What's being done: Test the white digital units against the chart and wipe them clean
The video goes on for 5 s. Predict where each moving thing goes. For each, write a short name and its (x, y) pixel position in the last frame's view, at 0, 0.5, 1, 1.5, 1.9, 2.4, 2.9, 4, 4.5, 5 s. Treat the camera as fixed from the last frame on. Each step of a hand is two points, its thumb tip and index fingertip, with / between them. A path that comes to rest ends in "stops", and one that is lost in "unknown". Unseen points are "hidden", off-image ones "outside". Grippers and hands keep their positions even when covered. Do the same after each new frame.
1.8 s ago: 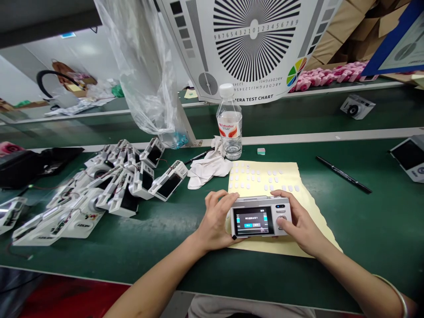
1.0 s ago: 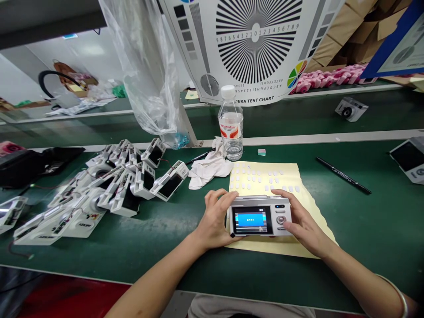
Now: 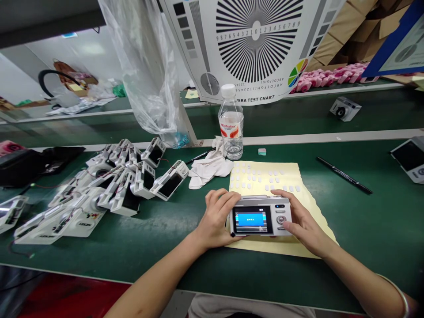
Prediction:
white digital camera: (260, 217) (261, 217) (260, 215) (261, 213) (263, 212) (253, 200) (245, 200) (269, 230) (269, 229) (264, 215)
left hand: (247, 228)/(241, 198) (247, 229)/(241, 197) (248, 231)/(239, 197) (256, 238)/(240, 205) (260, 239)/(244, 206) (251, 220)/(232, 193) (240, 211)/(225, 190) (257, 245)/(248, 209) (258, 244)/(248, 208) (244, 221)/(249, 200)
right hand: (279, 219)/(272, 193) (278, 218)/(272, 193) (283, 221)/(275, 187) (284, 217)/(272, 187) (284, 213)/(273, 186) (275, 205)/(277, 194) (268, 211)/(271, 214) (297, 222)/(275, 208) (298, 220)/(275, 208) (307, 195)/(298, 174)

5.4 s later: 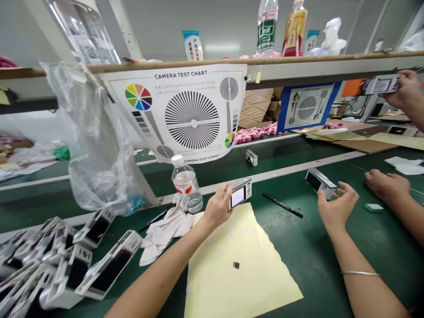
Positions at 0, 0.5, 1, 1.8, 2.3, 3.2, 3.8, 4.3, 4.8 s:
white digital camera: (240, 193) (221, 164) (221, 160) (192, 184) stops
white digital camera: (320, 184) (316, 182) (312, 183) (213, 270) (195, 261) (202, 257) (202, 259) (211, 261) (212, 261)
small black memory card: (237, 265) hidden hidden hidden hidden (228, 258) (229, 256) (232, 249) hidden
left hand: (228, 204)/(231, 186) (223, 170)/(221, 162) (233, 173)/(229, 162) (203, 296)/(196, 255) (195, 281)/(177, 252) (197, 282)/(183, 249) (201, 283)/(185, 249) (201, 277)/(201, 258) (202, 276)/(203, 259)
right hand: (317, 190)/(335, 181) (316, 190)/(324, 181) (321, 182)/(324, 180) (235, 234)/(227, 227) (240, 265)/(239, 269) (225, 260)/(238, 252) (225, 254)/(239, 250) (229, 247)/(221, 231) (229, 249)/(223, 231)

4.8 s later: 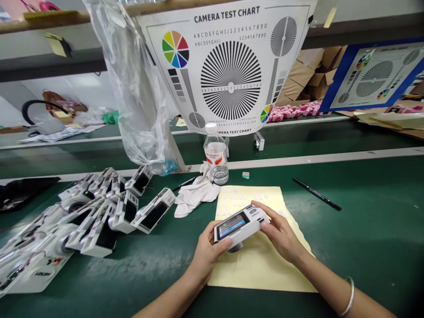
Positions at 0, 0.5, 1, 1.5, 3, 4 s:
white digital camera: (240, 227) (243, 227) (246, 230) (248, 244) (246, 240) (246, 236)
left hand: (232, 237)/(229, 224) (236, 240)/(231, 224) (240, 246)/(232, 226) (238, 268)/(230, 224) (236, 262)/(229, 222) (234, 255)/(226, 217)
right hand: (259, 221)/(251, 203) (262, 221)/(253, 204) (265, 224)/(256, 207) (268, 230)/(255, 203) (259, 247)/(254, 215) (257, 246)/(255, 212)

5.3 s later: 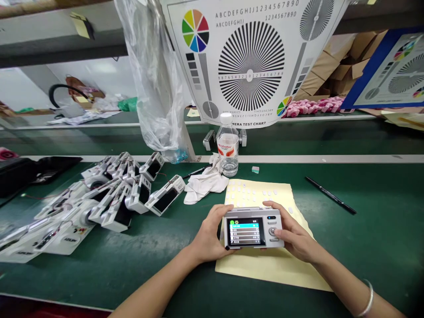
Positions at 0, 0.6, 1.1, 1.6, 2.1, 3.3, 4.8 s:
right hand: (273, 227)/(264, 203) (265, 239)/(263, 205) (266, 232)/(263, 206) (268, 230)/(263, 207) (268, 230)/(262, 204) (268, 229)/(263, 204) (270, 224)/(264, 207)

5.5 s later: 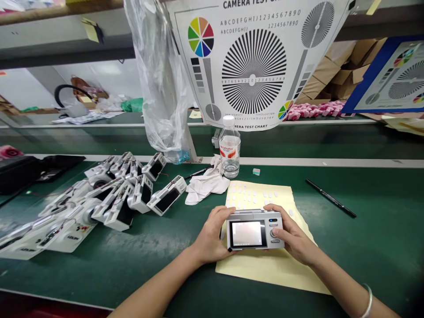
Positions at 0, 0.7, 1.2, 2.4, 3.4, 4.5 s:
white digital camera: (255, 231) (257, 233) (256, 232) (256, 232) (256, 231) (261, 238)
left hand: (240, 244)/(237, 211) (242, 247)/(239, 213) (241, 247)/(239, 212) (240, 246)/(238, 211) (240, 244)/(237, 211) (250, 258)/(252, 221)
right hand: (270, 225)/(265, 208) (269, 223)/(265, 209) (268, 222)/(265, 212) (270, 222)/(263, 212) (270, 221)/(264, 212) (284, 226)/(270, 219)

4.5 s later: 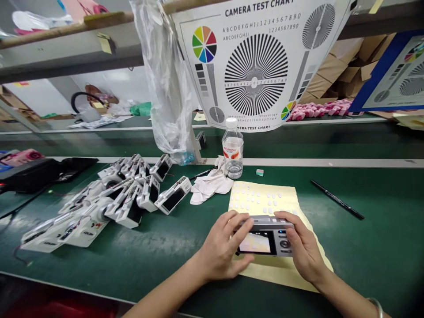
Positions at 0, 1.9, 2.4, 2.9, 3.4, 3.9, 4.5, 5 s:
white digital camera: (264, 237) outside outside outside outside outside outside outside
left hand: (253, 256)/(254, 219) outside outside/(227, 310) unknown

